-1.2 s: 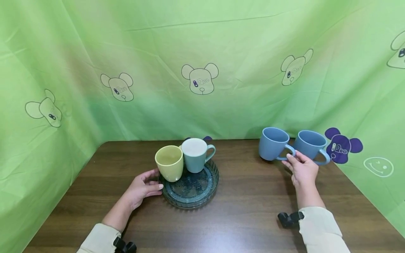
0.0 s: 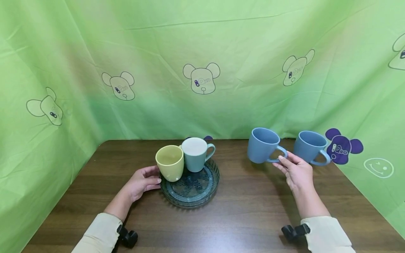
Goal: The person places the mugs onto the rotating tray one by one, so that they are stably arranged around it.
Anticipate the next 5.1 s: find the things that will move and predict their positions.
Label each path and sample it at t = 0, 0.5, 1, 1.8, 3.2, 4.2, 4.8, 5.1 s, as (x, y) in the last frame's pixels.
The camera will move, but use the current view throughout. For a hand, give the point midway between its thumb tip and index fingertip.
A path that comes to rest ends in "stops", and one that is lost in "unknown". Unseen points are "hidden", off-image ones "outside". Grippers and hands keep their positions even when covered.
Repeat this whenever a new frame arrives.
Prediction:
blue mug: (263, 145) (258, 148) (253, 150) (248, 152) (233, 154) (226, 156) (222, 158) (221, 158)
left hand: (170, 174) (171, 176) (171, 176) (171, 177) (172, 179) (170, 184) (168, 180) (167, 177)
right hand: (291, 154) (286, 157) (283, 159) (277, 161) (264, 163) (256, 164) (253, 165) (252, 165)

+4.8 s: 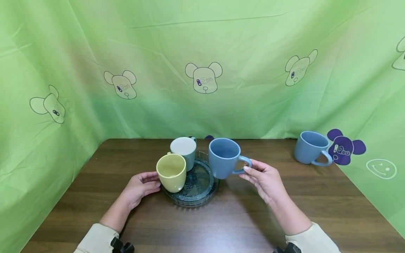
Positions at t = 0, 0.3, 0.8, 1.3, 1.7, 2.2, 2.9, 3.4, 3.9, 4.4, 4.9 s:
blue mug: (224, 157) (223, 157) (221, 156) (217, 154) (214, 152) (210, 154) (206, 160) (204, 160) (205, 160) (204, 156) (203, 155)
right hand: (255, 165) (253, 165) (251, 164) (245, 162) (242, 160) (239, 161) (234, 165) (233, 167) (231, 168) (231, 163) (230, 161)

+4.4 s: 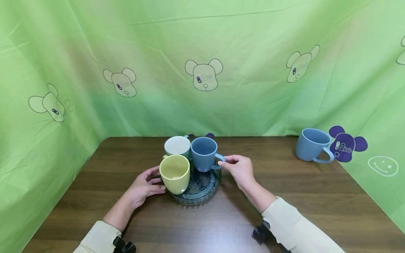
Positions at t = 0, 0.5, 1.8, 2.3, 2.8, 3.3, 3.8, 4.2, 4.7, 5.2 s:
left hand: (174, 178) (174, 178) (172, 167) (173, 166) (174, 168) (173, 169) stops
right hand: (231, 161) (231, 159) (249, 153) (261, 153) (268, 154) (278, 155) (290, 155) (300, 154) (310, 153) (320, 152)

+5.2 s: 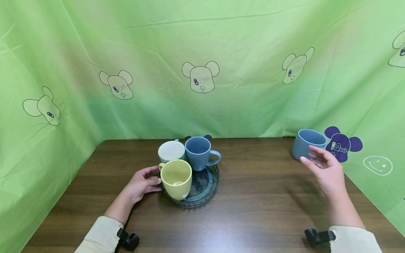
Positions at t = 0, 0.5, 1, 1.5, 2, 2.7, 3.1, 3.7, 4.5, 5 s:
blue mug: (309, 144) (309, 144) (309, 144) (309, 144) (309, 144) (310, 145) (310, 146) (314, 147) (308, 147) (301, 145)
right hand: (315, 152) (325, 152) (333, 153) (334, 154) (333, 153) (334, 155) (334, 156) (338, 158) (334, 157) (328, 155)

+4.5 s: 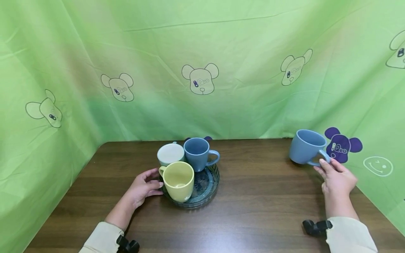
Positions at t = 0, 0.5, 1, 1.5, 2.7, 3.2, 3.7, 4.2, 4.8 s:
blue mug: (307, 147) (300, 145) (296, 144) (291, 144) (281, 146) (277, 146) (272, 147) (267, 148) (260, 149)
right hand: (333, 157) (328, 156) (324, 154) (320, 155) (311, 156) (307, 157) (303, 158) (299, 159) (292, 159)

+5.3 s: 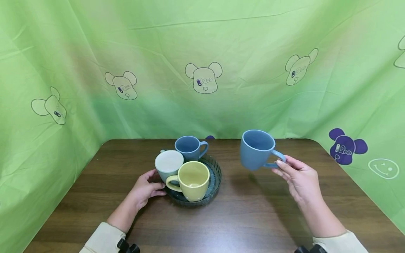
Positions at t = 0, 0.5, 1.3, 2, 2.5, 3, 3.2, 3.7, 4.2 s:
blue mug: (257, 150) (248, 150) (237, 151) (230, 152) (225, 152) (219, 150) (217, 150) (212, 149) (207, 147)
right hand: (290, 159) (281, 158) (270, 159) (262, 159) (257, 158) (250, 157) (248, 158) (241, 158) (235, 158)

